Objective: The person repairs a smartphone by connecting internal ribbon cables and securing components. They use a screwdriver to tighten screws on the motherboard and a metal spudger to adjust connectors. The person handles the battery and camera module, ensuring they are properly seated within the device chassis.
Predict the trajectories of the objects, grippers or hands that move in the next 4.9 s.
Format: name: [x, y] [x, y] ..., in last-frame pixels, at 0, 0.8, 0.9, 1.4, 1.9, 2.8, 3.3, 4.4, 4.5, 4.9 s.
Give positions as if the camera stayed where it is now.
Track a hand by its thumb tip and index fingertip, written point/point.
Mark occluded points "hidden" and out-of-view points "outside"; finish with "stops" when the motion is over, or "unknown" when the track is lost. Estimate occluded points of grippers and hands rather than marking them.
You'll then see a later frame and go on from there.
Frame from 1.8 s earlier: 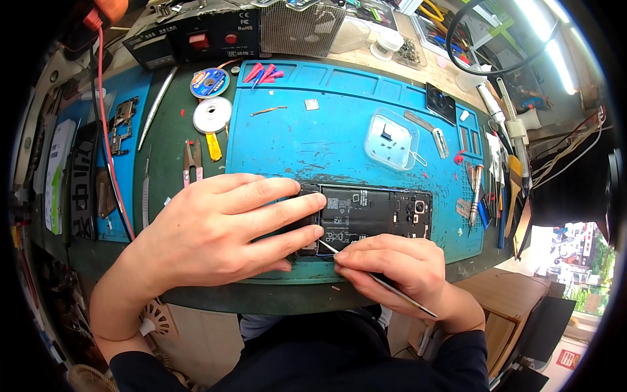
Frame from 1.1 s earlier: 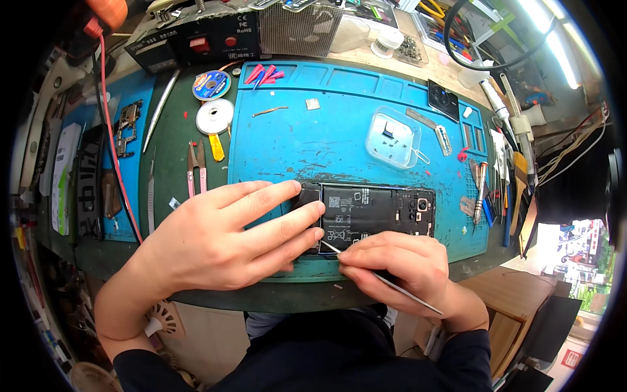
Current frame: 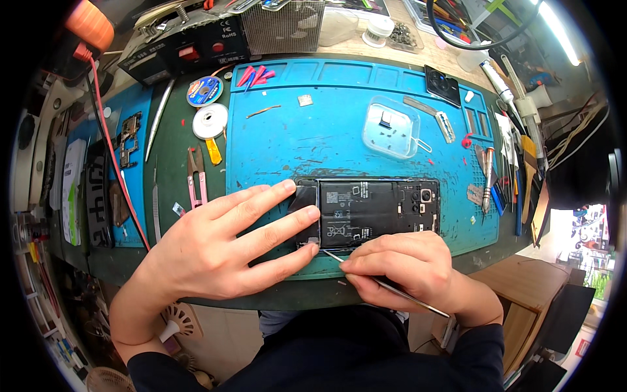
black smartphone with open back: [364, 214] [364, 212] [365, 212] [366, 208] [365, 205] [355, 214] [357, 223] [355, 218] [363, 211] [365, 201]
metal tweezers with yellow label: [388, 285] [409, 288] [411, 290] [467, 280] [453, 277] [398, 177] [398, 181] [397, 180] [435, 158] [485, 162]
left hand: [265, 254]/[307, 246] [273, 269]/[310, 248] [271, 264]/[307, 241] [264, 224]/[294, 181] [280, 227]/[315, 185] [309, 242]/[310, 194] [309, 247]/[312, 194] [288, 230]/[313, 195] [288, 232]/[316, 192] [302, 223]/[311, 181]
right hand: [355, 270]/[350, 266] [374, 271]/[371, 261] [375, 269]/[373, 260] [426, 244]/[429, 238] [403, 240]/[411, 234] [343, 188]/[338, 175] [346, 194]/[344, 185] [344, 190]/[340, 181] [367, 174]/[360, 166] [472, 181]/[477, 157]

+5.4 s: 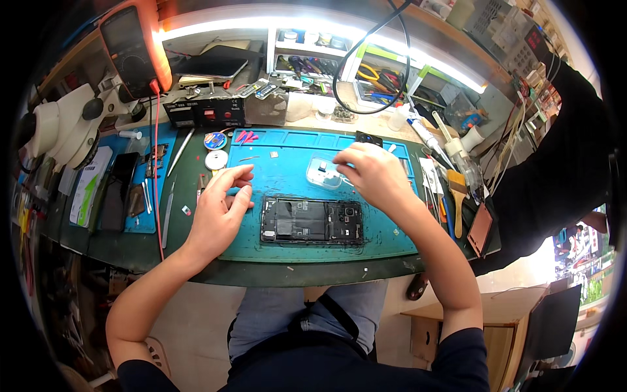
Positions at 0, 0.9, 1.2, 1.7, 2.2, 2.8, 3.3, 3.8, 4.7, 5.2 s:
black smartphone with open back: [312, 220] [317, 221] [316, 220] [281, 191] [224, 148] [224, 162] [199, 162] [193, 169] [203, 176] [208, 179]
small SIM card tray: [322, 168] [332, 146] [335, 139] [365, 127] [328, 162] [284, 210] [264, 218] [263, 226] [257, 245] hidden
left hand: [246, 190]/[255, 170] [292, 238]/[298, 194] [301, 241]/[310, 192] [286, 240]/[279, 172] [174, 140]/[256, 123] [177, 147]/[239, 131] [154, 175]/[211, 120] [168, 218]/[203, 120] [148, 216]/[216, 124] [159, 224]/[223, 129]
right hand: [337, 168]/[339, 164] [330, 167]/[330, 163] [341, 146]/[337, 138] [365, 137]/[362, 132] [332, 162]/[320, 151] [288, 216]/[286, 204] [273, 214]/[261, 203] [271, 219]/[252, 208] [268, 246]/[243, 242] [269, 248]/[248, 246]

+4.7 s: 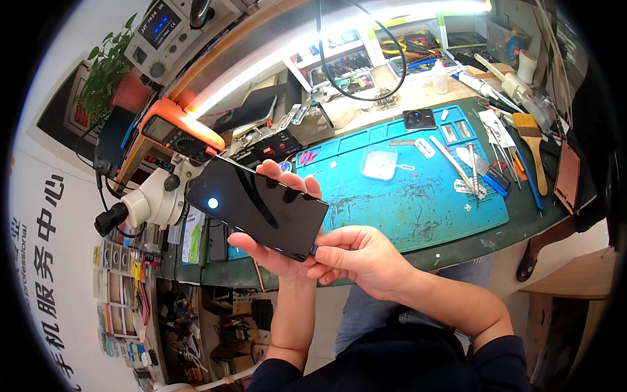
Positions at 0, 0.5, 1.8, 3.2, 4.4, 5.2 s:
black smartphone with open back: [258, 208] [262, 208] [295, 198] [385, 220] [375, 222] [375, 222]
silver and copper precision screwdriver: [474, 169] [474, 169] [474, 169] [474, 150] [335, 153] [289, 175]
left hand: [222, 245]/[254, 167] [229, 249]/[261, 168] [236, 216]/[326, 174] [374, 254]/[376, 211] [356, 186]/[354, 181] [334, 177]/[335, 173]
right hand: [319, 250]/[304, 250] [322, 252]/[309, 253] [379, 184]/[380, 150] [475, 128]/[488, 136] [369, 160]/[376, 123] [359, 145]/[365, 104]

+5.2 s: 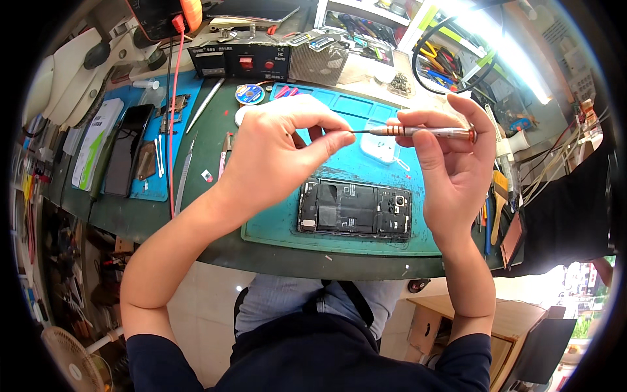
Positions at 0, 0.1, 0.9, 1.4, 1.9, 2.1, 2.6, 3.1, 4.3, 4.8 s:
black smartphone with open back: [355, 209] [355, 209] [355, 209] [348, 209] [346, 209] [343, 212] [342, 214] [344, 209] [343, 211] [351, 210]
silver and copper precision screwdriver: [415, 131] [413, 131] [379, 142] [347, 155] [328, 167] [326, 171] [318, 173] [318, 168] [320, 168] [402, 119]
left hand: [342, 139]/[343, 134] [333, 138]/[334, 134] [314, 162]/[315, 159] [287, 194]/[314, 179] [282, 204]/[305, 194] [283, 197]/[303, 185] [290, 195]/[310, 172] [283, 184]/[301, 158] [284, 185]/[302, 161] [283, 182]/[299, 157]
right hand: [422, 130]/[446, 94] [418, 129]/[446, 90] [376, 140]/[410, 85] [337, 163]/[346, 107] [326, 177]/[320, 128] [325, 185]/[313, 136] [323, 180]/[297, 145] [317, 178]/[304, 127] [319, 180]/[304, 123] [403, 118]/[418, 76]

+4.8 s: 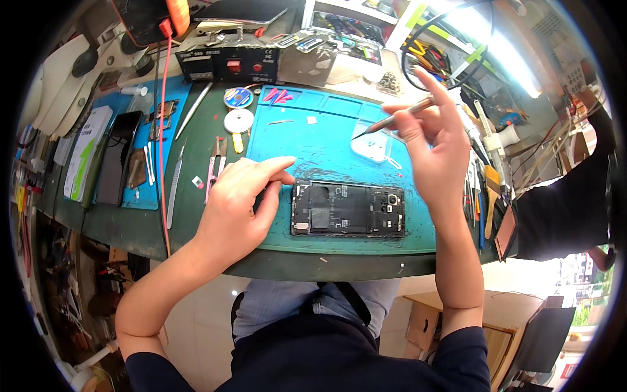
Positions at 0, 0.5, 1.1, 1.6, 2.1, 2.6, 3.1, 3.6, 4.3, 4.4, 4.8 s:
black smartphone with open back: [348, 209] [348, 209] [348, 209] [348, 209] [348, 209] [348, 209] [348, 209] [348, 209] [329, 208] [328, 219] [336, 213]
silver and copper precision screwdriver: [392, 119] [411, 124] [375, 142] [371, 151] [341, 184] [338, 184] [339, 193] [323, 207] [315, 212] [308, 212] [309, 212]
left hand: [276, 185]/[291, 160] [300, 142]/[310, 113] [324, 177]/[328, 162] [320, 179]/[310, 171] [299, 211]/[286, 201] [295, 209]/[279, 200] [298, 217]/[288, 208] [275, 237]/[294, 222] [261, 223]/[290, 182] stops
right hand: [393, 118]/[407, 76] [413, 117]/[425, 89] [380, 137]/[397, 88] [370, 151]/[384, 100] [340, 191]/[340, 133] [338, 183]/[343, 129] [332, 197]/[333, 139] [315, 212]/[300, 161] [308, 218]/[284, 173] [308, 217]/[285, 170] [310, 221]/[281, 173]

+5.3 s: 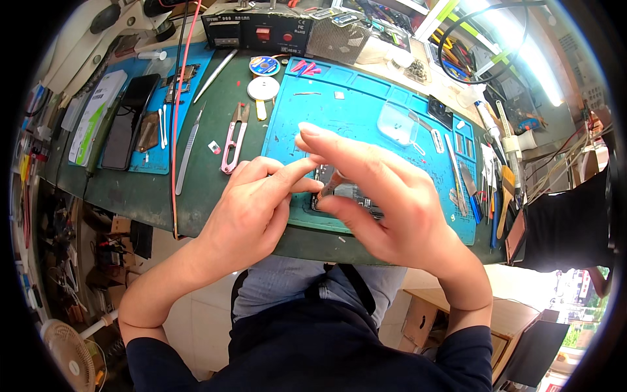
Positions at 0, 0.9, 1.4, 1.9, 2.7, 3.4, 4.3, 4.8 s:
black smartphone with open back: [353, 194] [358, 191] [369, 190] [363, 190] [363, 190] [363, 190] [349, 197] [346, 198]
silver and copper precision screwdriver: [333, 182] [334, 180] [439, 108] [437, 113] [416, 133] [389, 127] [345, 158] [342, 157]
left hand: [277, 196]/[313, 157] [279, 198]/[312, 158] [281, 195]/[316, 160] [318, 156]/[327, 132] [347, 148]/[342, 145] [323, 158]/[326, 141] [291, 191]/[318, 152] [287, 190]/[317, 144]
right hand: [329, 187]/[304, 139] [326, 192]/[304, 138] [444, 105]/[456, 69] [443, 107]/[454, 82] [417, 133]/[440, 87] [388, 125]/[411, 71] [336, 174]/[326, 112] [336, 169]/[320, 111]

